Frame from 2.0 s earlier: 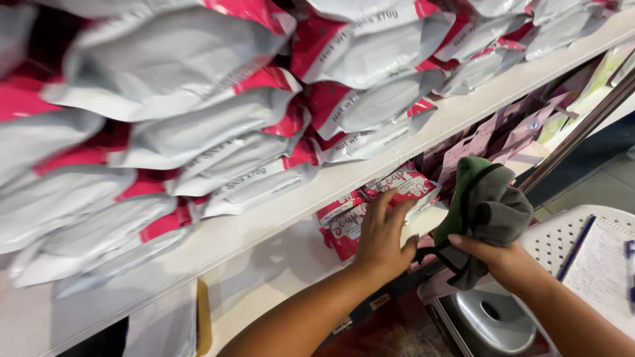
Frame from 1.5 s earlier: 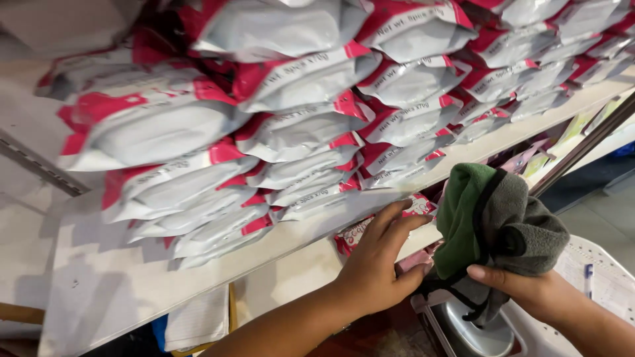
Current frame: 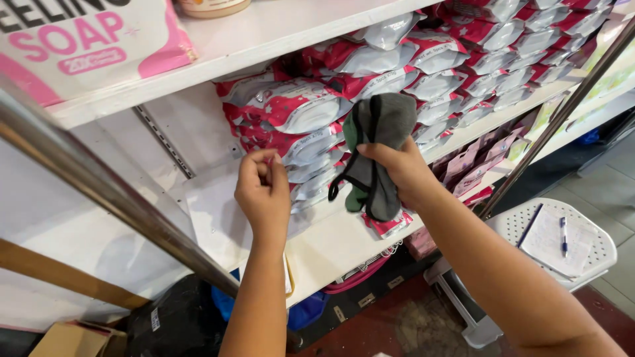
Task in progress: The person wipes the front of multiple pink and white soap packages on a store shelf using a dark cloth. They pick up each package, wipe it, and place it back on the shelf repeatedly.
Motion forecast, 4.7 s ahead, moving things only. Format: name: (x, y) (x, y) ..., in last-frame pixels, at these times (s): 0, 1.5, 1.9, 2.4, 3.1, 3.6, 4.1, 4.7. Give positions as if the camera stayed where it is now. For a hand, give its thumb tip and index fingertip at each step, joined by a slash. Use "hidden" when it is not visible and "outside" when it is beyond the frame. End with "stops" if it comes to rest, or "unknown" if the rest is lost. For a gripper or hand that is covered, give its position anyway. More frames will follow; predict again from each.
dark gray and green cloth: (377, 149) (419, 157) (383, 177) (387, 166) (446, 177) (451, 181) (439, 161) (415, 147)
pink and white soap package: (294, 105) (330, 153) (344, 141) (345, 140) (372, 163) (375, 179) (368, 177) (370, 161)
left hand: (279, 158)/(274, 155) (320, 191)/(296, 144) (350, 170)/(327, 143) (345, 167)/(335, 149) (344, 169)/(342, 147) (336, 156)/(345, 149) (355, 153)/(358, 142) (378, 166)/(384, 148)
right hand: (365, 147)/(364, 130) (404, 168)/(406, 138) (374, 210)/(388, 146) (375, 186)/(384, 158) (434, 163)/(432, 144) (438, 172)/(446, 145) (426, 170)/(444, 138) (403, 124)/(409, 117)

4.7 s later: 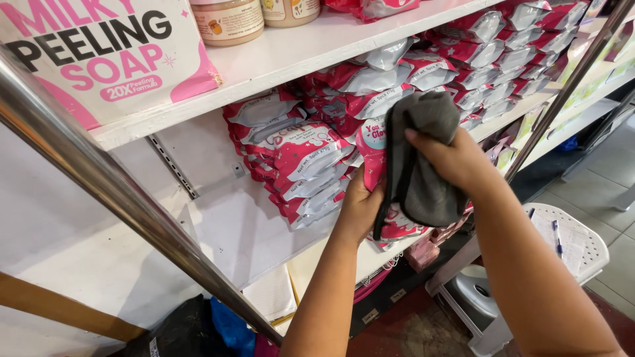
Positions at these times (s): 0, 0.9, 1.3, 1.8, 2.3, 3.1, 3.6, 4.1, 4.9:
dark gray and green cloth: (422, 159) (447, 170) (458, 147) (458, 171) (444, 193) (441, 208) (473, 236) (509, 219) (491, 208)
pink and white soap package: (379, 174) (381, 185) (390, 181) (388, 149) (387, 144) (376, 157) (430, 169) (417, 176) (433, 194)
left hand: (386, 178)/(391, 161) (370, 167)/(370, 150) (399, 210)/(388, 171) (385, 168)/(356, 144) (414, 173)/(389, 157) (392, 184)/(356, 164) (399, 175)/(372, 157) (386, 169)/(365, 150) (396, 174)/(360, 155)
right hand: (410, 137)/(414, 131) (439, 171)/(428, 138) (446, 129)/(454, 108) (446, 172)/(451, 155) (429, 182)/(426, 175) (426, 204)/(431, 179) (505, 182)/(471, 164) (555, 191)/(482, 162) (479, 162)/(464, 158)

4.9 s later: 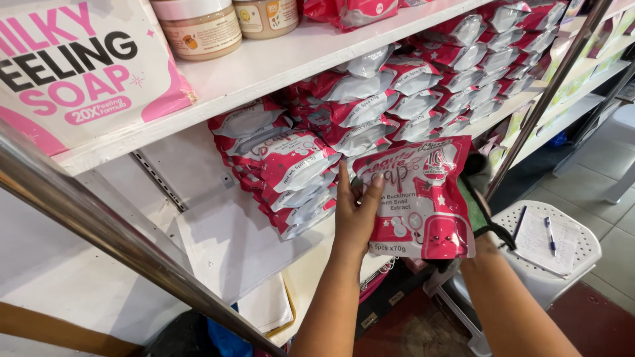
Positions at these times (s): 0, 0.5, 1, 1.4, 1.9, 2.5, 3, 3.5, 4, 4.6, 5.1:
dark gray and green cloth: (475, 210) (479, 180) (493, 174) (492, 209) (510, 238) (489, 223) (476, 229) (470, 227) (475, 227) (473, 225) (487, 201)
pink and white soap package: (417, 198) (409, 201) (412, 218) (429, 210) (456, 234) (426, 220) (414, 199) (416, 200) (416, 199) (427, 197) (427, 197)
left hand: (379, 180)/(345, 161) (391, 199)/(359, 174) (407, 218)/(378, 191) (415, 201)/(384, 192) (448, 226)/(424, 224) (430, 240)/(409, 233) (414, 209)/(401, 206) (412, 203)/(396, 207) (416, 208)/(398, 215) (431, 224)/(427, 212) (448, 220)/(450, 196)
right hand: (461, 165)/(448, 161) (454, 176)/(463, 152) (462, 180)/(482, 155) (487, 220)/(470, 199) (488, 239)/(489, 210) (477, 219)/(478, 210) (468, 226)/(466, 220) (461, 224)/(460, 218) (468, 223)/(467, 216) (473, 227)/(469, 221) (488, 192)/(474, 185)

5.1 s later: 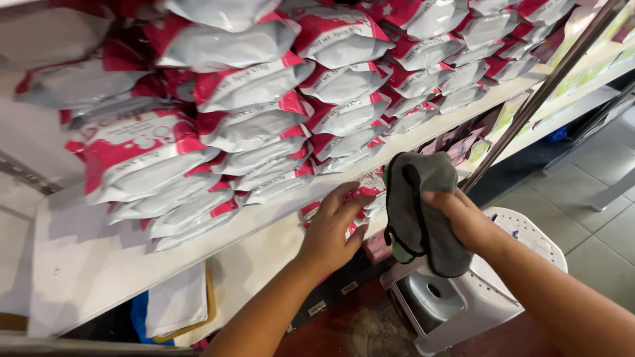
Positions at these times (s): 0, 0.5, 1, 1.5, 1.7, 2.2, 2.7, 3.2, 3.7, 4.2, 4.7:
dark gray and green cloth: (425, 208) (340, 206) (208, 178) (205, 184) (213, 185) (227, 224) (255, 223) (190, 224) (97, 330) (285, 274) (301, 289)
pink and white soap package: (141, 154) (141, 154) (155, 134) (177, 128) (161, 134) (153, 166) (180, 219) (184, 198) (187, 183) (223, 230) (252, 243)
left hand: (364, 229)/(369, 199) (239, 237)/(239, 200) (64, 163)/(31, 174) (123, 141)/(121, 168) (73, 145)/(82, 163) outside (50, 289)/(61, 227) (111, 282)/(131, 230) (55, 254)/(111, 207) outside/(80, 205) (98, 268)/(136, 235)
right hand: (426, 197)/(415, 185) (317, 185)/(320, 163) (201, 195)/(214, 154) (194, 176)/(206, 157) (205, 179)/(217, 163) (231, 208)/(219, 197) (240, 246)/(259, 198) (184, 259)/(181, 221) (93, 352)/(83, 309) (248, 270)/(270, 201) (257, 268)/(282, 221)

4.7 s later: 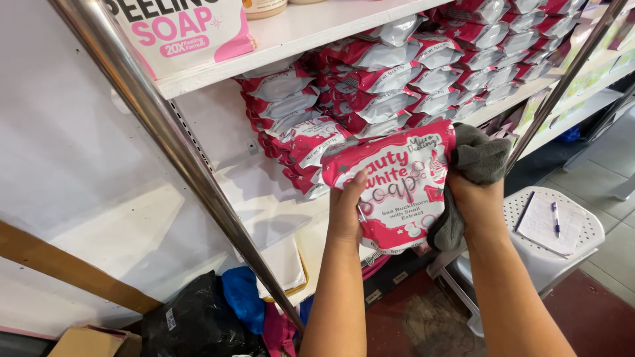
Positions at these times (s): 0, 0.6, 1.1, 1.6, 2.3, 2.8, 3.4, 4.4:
dark gray and green cloth: (470, 177) (457, 187) (392, 185) (438, 176) (461, 161) (449, 201) (420, 220) (478, 192)
pink and white soap package: (394, 185) (381, 188) (362, 136) (371, 197) (384, 186) (370, 169) (357, 168) (409, 174)
left hand: (362, 174)/(366, 164) (350, 172)/(347, 160) (372, 182)/(372, 161) (356, 190)/(355, 170) (366, 173)/(354, 160) (324, 160)/(318, 151) (312, 172)/(302, 172) (412, 187)/(370, 171)
right hand: (442, 171)/(453, 146) (434, 183)/(445, 161) (374, 210)/(373, 178) (428, 154)/(415, 159) (447, 148)/(460, 135) (454, 189)/(434, 180) (414, 207)/(402, 198) (461, 183)/(449, 170)

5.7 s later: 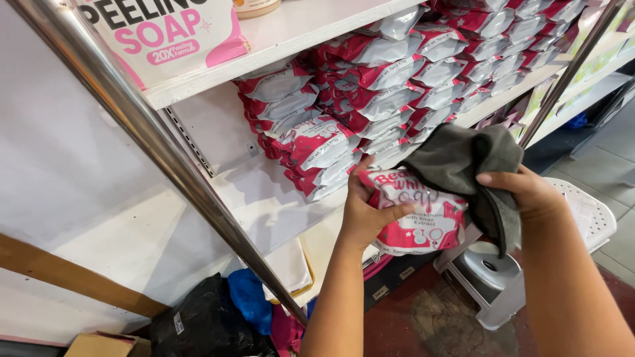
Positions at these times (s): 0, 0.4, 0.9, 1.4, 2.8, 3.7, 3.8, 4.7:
dark gray and green cloth: (474, 174) (494, 196) (505, 214) (499, 197) (446, 208) (438, 197) (436, 199) (468, 180)
pink and white soap package: (415, 208) (425, 205) (449, 230) (445, 213) (385, 185) (395, 184) (395, 184) hidden
left hand: (410, 207)/(373, 159) (421, 190)/(396, 172) (446, 239)/(426, 223) (439, 224)/(431, 222) (375, 185)/(368, 193) (401, 209)/(392, 196) (407, 212)/(402, 197) (425, 211)/(422, 207)
right hand: (481, 178)/(469, 162) (469, 207)/(468, 184) (484, 225)/(485, 199) (484, 198)/(486, 187) (439, 211)/(441, 201) (435, 208)/(434, 208) (433, 209)/(432, 209) (477, 203)/(473, 157)

